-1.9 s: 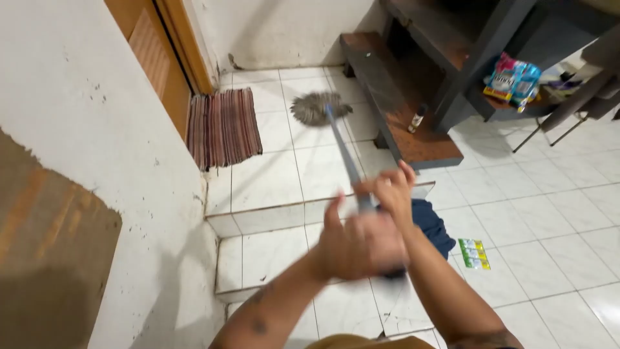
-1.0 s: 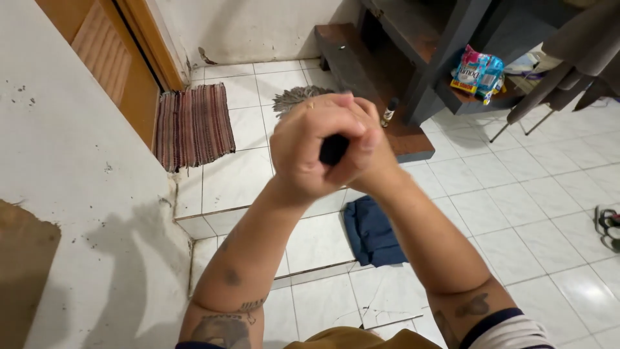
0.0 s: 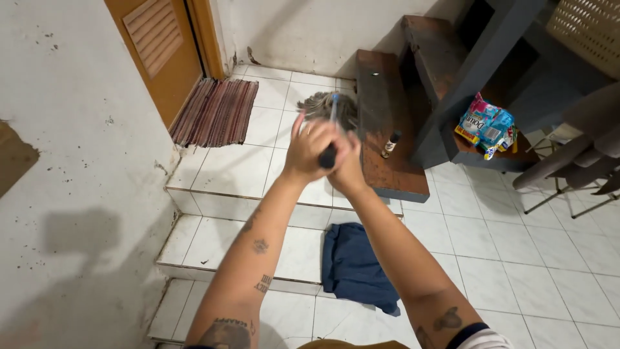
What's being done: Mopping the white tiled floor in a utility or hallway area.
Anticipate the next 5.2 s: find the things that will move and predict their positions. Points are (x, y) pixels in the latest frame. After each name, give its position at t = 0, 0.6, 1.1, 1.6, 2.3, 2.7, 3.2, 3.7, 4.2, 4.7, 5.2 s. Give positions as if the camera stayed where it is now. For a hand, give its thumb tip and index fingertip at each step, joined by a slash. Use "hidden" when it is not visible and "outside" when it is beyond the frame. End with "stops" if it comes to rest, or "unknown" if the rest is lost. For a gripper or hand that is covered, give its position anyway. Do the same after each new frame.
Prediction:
grey string mop: (333, 107) (287, 131) (295, 94) (255, 108) (318, 129) (354, 112) (366, 143) (349, 128) (318, 110) (215, 116) (263, 93)
left hand: (347, 155)/(337, 141) (306, 116)/(292, 96) (281, 167)/(274, 154) (270, 172)/(265, 170) (423, 298)/(464, 260) (361, 201)/(351, 167) (455, 226)/(456, 208) (397, 201)/(400, 173) (346, 189)/(349, 171) (321, 150)/(315, 137) (275, 175)/(282, 161)
right hand: (318, 157)/(321, 138) (265, 129)/(271, 105) (282, 157)/(281, 141) (283, 162)/(290, 145) (350, 183)/(361, 164) (362, 196)/(372, 180) (505, 294)/(503, 238) (389, 209)/(404, 194) (324, 199)/(338, 189) (268, 144)/(272, 128) (246, 181)/(248, 172)

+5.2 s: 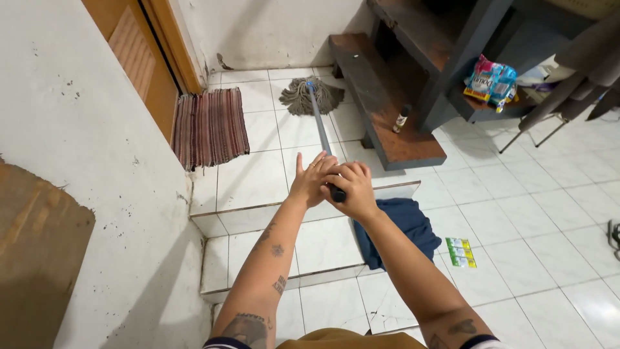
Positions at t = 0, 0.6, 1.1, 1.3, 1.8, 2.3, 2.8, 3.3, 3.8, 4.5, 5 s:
grey string mop: (313, 96) (334, 116) (401, 123) (396, 124) (396, 109) (345, 100) (308, 120) (257, 90) (268, 93) (335, 100) (359, 92)
left hand: (332, 177)/(336, 161) (382, 191)/(384, 185) (495, 214)/(491, 194) (486, 201)/(486, 193) (450, 194)/(445, 176) (388, 179)/(383, 173) (439, 198)/(420, 198) (314, 187)/(320, 174) (311, 180)/(311, 170) (401, 183)/(401, 173) (522, 212)/(506, 207)
right hand: (323, 189)/(324, 179) (381, 217)/(390, 217) (535, 233)/(556, 230) (514, 221)/(523, 226) (481, 214)/(492, 208) (409, 214)/(414, 209) (478, 266)/(480, 263) (305, 207)/(307, 202) (284, 198)/(297, 195) (403, 196)/(405, 192) (369, 182)/(367, 176)

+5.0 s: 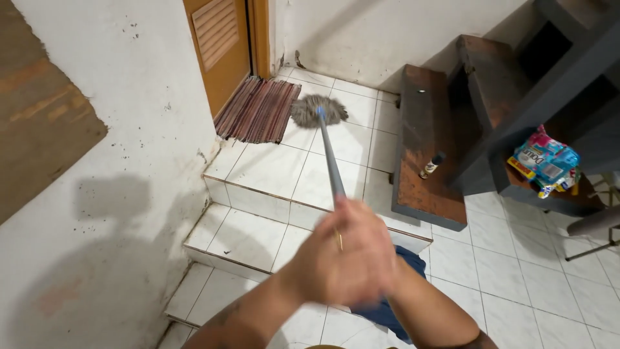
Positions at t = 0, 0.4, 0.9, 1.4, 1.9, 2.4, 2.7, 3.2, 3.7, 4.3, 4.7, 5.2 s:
grey string mop: (321, 113) (308, 98) (240, 92) (241, 71) (279, 92) (273, 93) (333, 108) (377, 140) (376, 109) (325, 114) (326, 97) (308, 106)
left hand: (395, 280)/(390, 270) (322, 209)/(324, 201) (250, 203)/(243, 197) (245, 170)/(237, 160) (251, 182)/(244, 177) (241, 211)/(229, 205) (337, 188)/(330, 184) (407, 259)/(393, 241) (356, 216)/(352, 207) (315, 195)/(304, 190) (301, 184)/(302, 178) (278, 152)/(271, 149)
right hand: (326, 205)/(326, 198) (307, 190)/(309, 180) (229, 177)/(234, 175) (237, 141)/(245, 143) (252, 160)/(254, 156) (254, 190)/(259, 177) (322, 174)/(328, 154) (356, 222)/(353, 207) (353, 204)/(349, 180) (297, 183)/(303, 164) (305, 180)/(309, 158) (290, 156)/(292, 138)

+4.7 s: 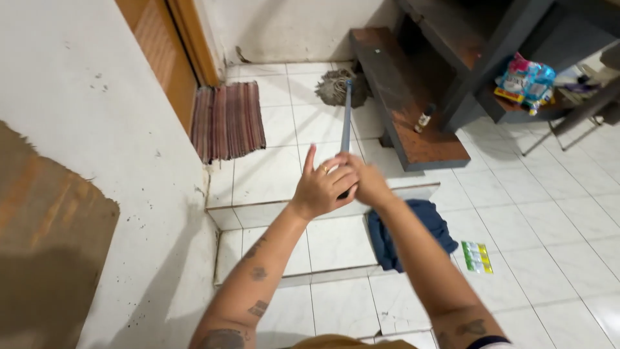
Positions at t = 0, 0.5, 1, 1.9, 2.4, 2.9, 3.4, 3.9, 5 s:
grey string mop: (347, 89) (357, 106) (415, 106) (495, 109) (432, 94) (538, 143) (474, 180) (458, 282) outside
left hand: (356, 187)/(355, 181) (352, 166)/(340, 165) (421, 174)/(401, 160) (561, 208)/(569, 198) (439, 183)/(442, 177) (574, 180)/(557, 162) (508, 241)/(492, 228) outside/(497, 347) outside
right hand: (344, 180)/(340, 156) (340, 164)/(337, 144) (383, 180)/(380, 147) (544, 241)/(564, 229) (462, 214)/(471, 199) outside (555, 306)/(572, 301) outside outside

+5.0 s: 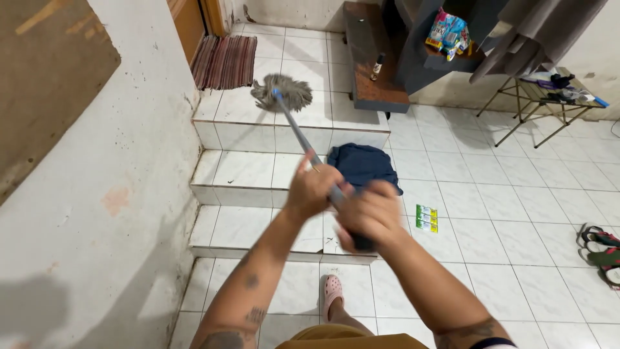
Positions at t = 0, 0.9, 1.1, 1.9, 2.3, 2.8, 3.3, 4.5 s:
grey string mop: (279, 95) (292, 19) (287, 24) outside outside outside outside outside
left hand: (352, 187)/(337, 184) (367, 97)/(364, 93) (327, 81)/(325, 69) (298, 13)/outside (255, 46)/(251, 37) outside (239, 14)/(235, 11) (317, 53)/(310, 52)
right hand: (340, 219)/(346, 223) (369, 105)/(375, 86) (310, 74)/(324, 72) (286, 37)/(287, 29) (251, 49)/(247, 33) (211, 1)/outside (237, 27)/(232, 14) (294, 67)/(292, 53)

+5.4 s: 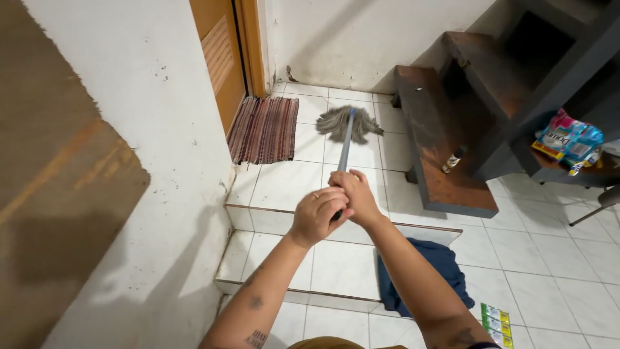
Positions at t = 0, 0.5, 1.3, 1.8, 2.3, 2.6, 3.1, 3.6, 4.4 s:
grey string mop: (350, 123) (324, 124) (385, 119) (412, 124) (402, 120) (367, 124) (371, 109) (379, 114) (449, 141)
left hand: (355, 213)/(344, 210) (356, 234)/(355, 225) (456, 163)/(450, 125) (436, 159)/(425, 147) (484, 133)/(469, 86) (430, 158)/(431, 133) (405, 193)/(421, 169) (401, 171)/(411, 153) (509, 232)/(517, 221)
right hand: (331, 196)/(330, 180) (340, 199)/(340, 188) (461, 145)/(484, 133) (412, 154)/(420, 148) (436, 125)/(440, 105) (392, 149)/(399, 137) (406, 187)/(410, 173) (381, 164)/(383, 155) (555, 281)/(552, 251)

